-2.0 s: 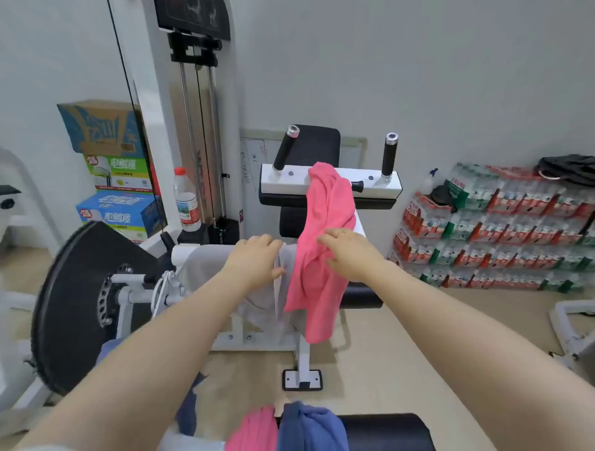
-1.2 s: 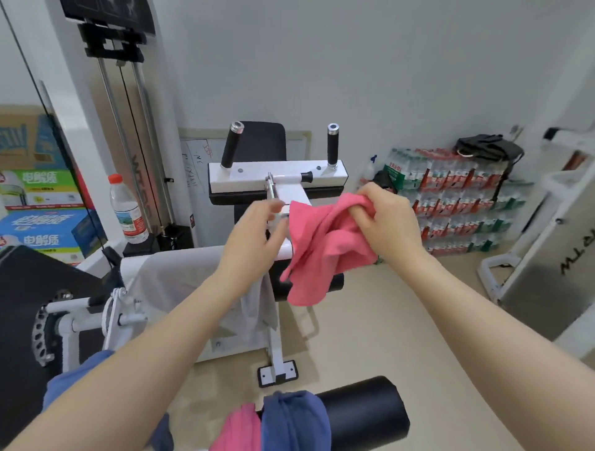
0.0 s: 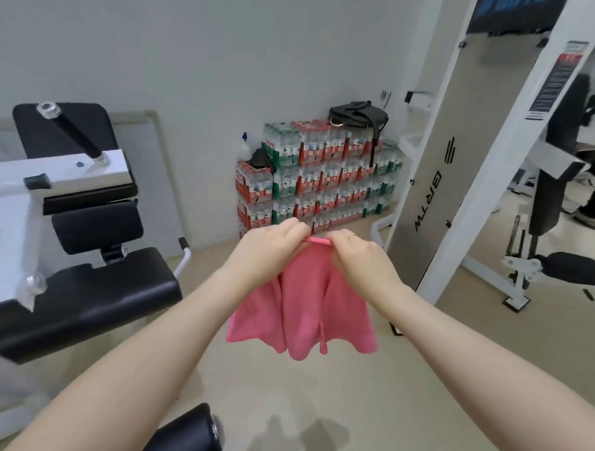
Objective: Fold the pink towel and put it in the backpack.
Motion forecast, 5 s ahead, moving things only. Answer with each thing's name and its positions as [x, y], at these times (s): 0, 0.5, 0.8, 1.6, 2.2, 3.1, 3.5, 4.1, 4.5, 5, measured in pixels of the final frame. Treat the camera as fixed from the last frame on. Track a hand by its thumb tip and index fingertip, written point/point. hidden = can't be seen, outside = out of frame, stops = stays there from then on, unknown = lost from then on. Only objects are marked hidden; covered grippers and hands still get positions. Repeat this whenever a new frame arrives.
pink towel: [304, 302] [317, 216] [315, 178] [324, 130] [302, 123] [298, 135] [299, 130] [305, 131] [296, 128] [301, 127]
left hand: [309, 241]/[301, 236] [298, 168]/[291, 171] [282, 153]/[282, 155] [291, 116]/[295, 115] [273, 109]/[274, 109] [309, 121]/[305, 122] [313, 118]/[305, 120] [275, 128]/[277, 131] [271, 120]/[274, 120] [272, 126]/[268, 125]
right hand: [341, 261]/[335, 253] [364, 186]/[359, 188] [353, 149]/[350, 149] [347, 112]/[345, 115] [313, 103]/[316, 108] [318, 121]/[316, 120] [322, 107]/[321, 110] [277, 118]/[273, 121] [268, 114]/[265, 117] [276, 123]/[269, 119]

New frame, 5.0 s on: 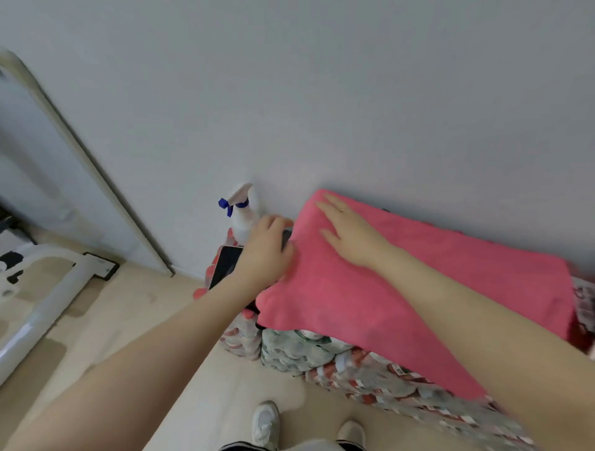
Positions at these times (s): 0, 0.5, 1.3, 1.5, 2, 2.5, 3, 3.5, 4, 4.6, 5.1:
pink towel: [404, 302] [389, 281] [425, 298] [433, 308] [343, 288] [333, 281] [323, 261] [325, 275] [327, 276] [365, 302] outside
left hand: [287, 240]/[288, 223] [488, 289]/[478, 253] [475, 260]/[456, 227] [374, 234]/[379, 216] [276, 213]/[283, 204] [295, 206]/[304, 216] [306, 148]/[307, 158] [319, 183]/[327, 187] [323, 177]/[326, 176] [395, 204]/[396, 202] outside
right hand: [322, 228]/[317, 197] [545, 264]/[538, 250] [545, 224]/[569, 230] [447, 206]/[469, 212] [321, 205]/[309, 194] [313, 206]/[313, 206] [309, 167]/[304, 162] [326, 171]/[323, 172] [324, 172]/[332, 176] [412, 238]/[415, 248] outside

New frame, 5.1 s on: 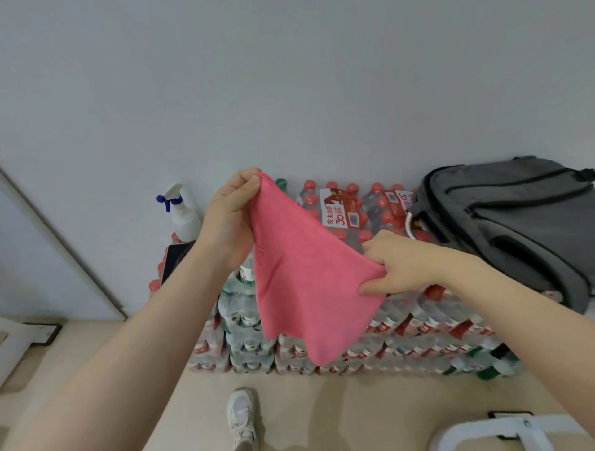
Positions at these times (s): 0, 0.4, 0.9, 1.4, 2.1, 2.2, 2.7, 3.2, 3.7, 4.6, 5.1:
pink towel: [309, 274] [325, 296] [312, 287] [294, 228] [304, 219] [304, 216] [297, 212] [305, 212] [305, 209] [302, 214] [305, 218]
left hand: [268, 178]/[266, 178] [259, 226]/[264, 231] [244, 216]/[249, 218] [246, 169]/[250, 169] [251, 161]/[254, 160] [252, 160]/[256, 159] [244, 183]/[248, 187] [271, 237]/[276, 238] [267, 219]/[276, 221] [246, 243]/[242, 247] [252, 238]/[251, 245]
right hand: [353, 287]/[386, 272] [384, 271]/[404, 280] [373, 245]/[373, 251] [351, 206]/[357, 200] [358, 167]/[356, 165] [359, 168]/[354, 162] [309, 200]/[304, 200] [281, 234]/[274, 224] [290, 218]/[288, 218] [324, 235]/[317, 236] [346, 254]/[363, 247]

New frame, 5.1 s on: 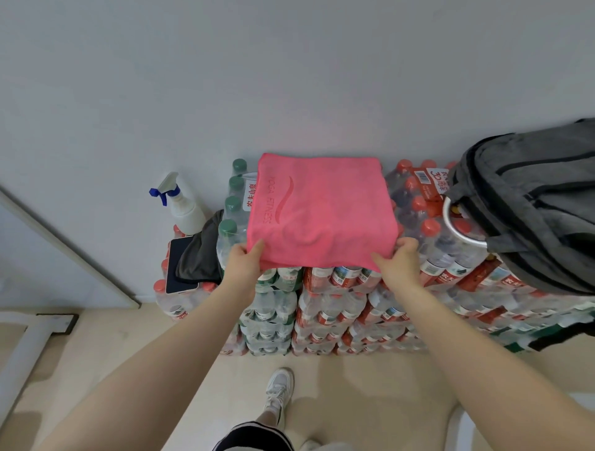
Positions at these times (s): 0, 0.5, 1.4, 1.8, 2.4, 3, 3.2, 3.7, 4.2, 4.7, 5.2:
pink towel: [323, 212] [323, 211] [323, 218] [323, 227] [329, 211] [328, 200] [329, 201] [320, 194] [321, 196] [325, 195] [355, 189]
left hand: [261, 239]/[261, 247] [267, 240]/[263, 248] [250, 247]/[246, 255] [247, 257]/[240, 264] [261, 223]/[258, 223] [278, 161]/[277, 167] [274, 160]/[271, 170] [290, 165]/[297, 159] [307, 181]/[297, 162] [362, 191]/[360, 166] [388, 204]/[385, 176]
right hand: [373, 252]/[393, 243] [378, 256]/[384, 238] [389, 265]/[397, 269] [412, 278]/[410, 278] [421, 225]/[418, 217] [383, 171]/[380, 174] [385, 172]/[383, 180] [345, 162]/[353, 152] [343, 177]/[352, 164] [385, 184]/[392, 193] [399, 166]/[395, 159]

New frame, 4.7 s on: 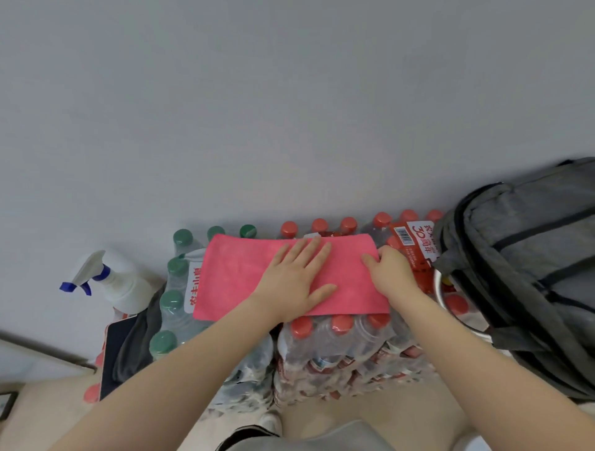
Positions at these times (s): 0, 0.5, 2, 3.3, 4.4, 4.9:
pink towel: [290, 276] [326, 267] [300, 263] [331, 247] stops
gray backpack: [525, 265] [525, 265] [525, 265] [525, 265] [562, 281] [577, 280]
left hand: [335, 285]/[331, 238] [368, 285]/[362, 242] [279, 227]/[280, 234] [426, 259]/[451, 221] outside [585, 271]/[588, 222]
right hand: [362, 251]/[371, 259] [378, 239]/[371, 227] [306, 251]/[312, 228] [453, 272]/[452, 259] outside outside

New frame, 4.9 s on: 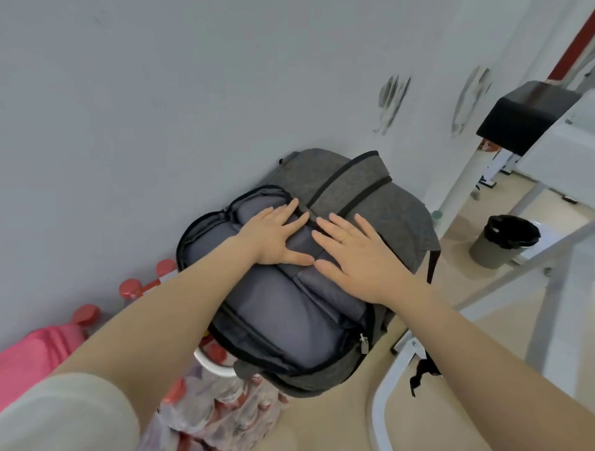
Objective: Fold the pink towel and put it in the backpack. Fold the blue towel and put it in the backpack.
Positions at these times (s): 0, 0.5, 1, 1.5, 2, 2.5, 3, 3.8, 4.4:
pink towel: [33, 363] [33, 363] [37, 399] [49, 387] [168, 297] [257, 274] [263, 270] [232, 242] [190, 237]
gray backpack: [311, 270] [316, 271] [288, 283] [288, 283] [288, 283] [306, 287] [303, 285] [304, 274] [291, 284]
left hand: [313, 260]/[309, 210] [240, 247]/[247, 220] outside [25, 390]/[27, 382] [138, 287]/[149, 264] [252, 260]/[243, 235] [291, 316]/[288, 258] [231, 291]/[237, 240] [117, 333]/[131, 286]
right hand: [319, 254]/[310, 221] [271, 269]/[262, 224] [38, 392]/[69, 358] [106, 297]/[108, 263] [274, 264]/[278, 222] [311, 211]/[312, 206] [308, 209]/[305, 195] [261, 254]/[263, 212] [178, 281]/[187, 230]

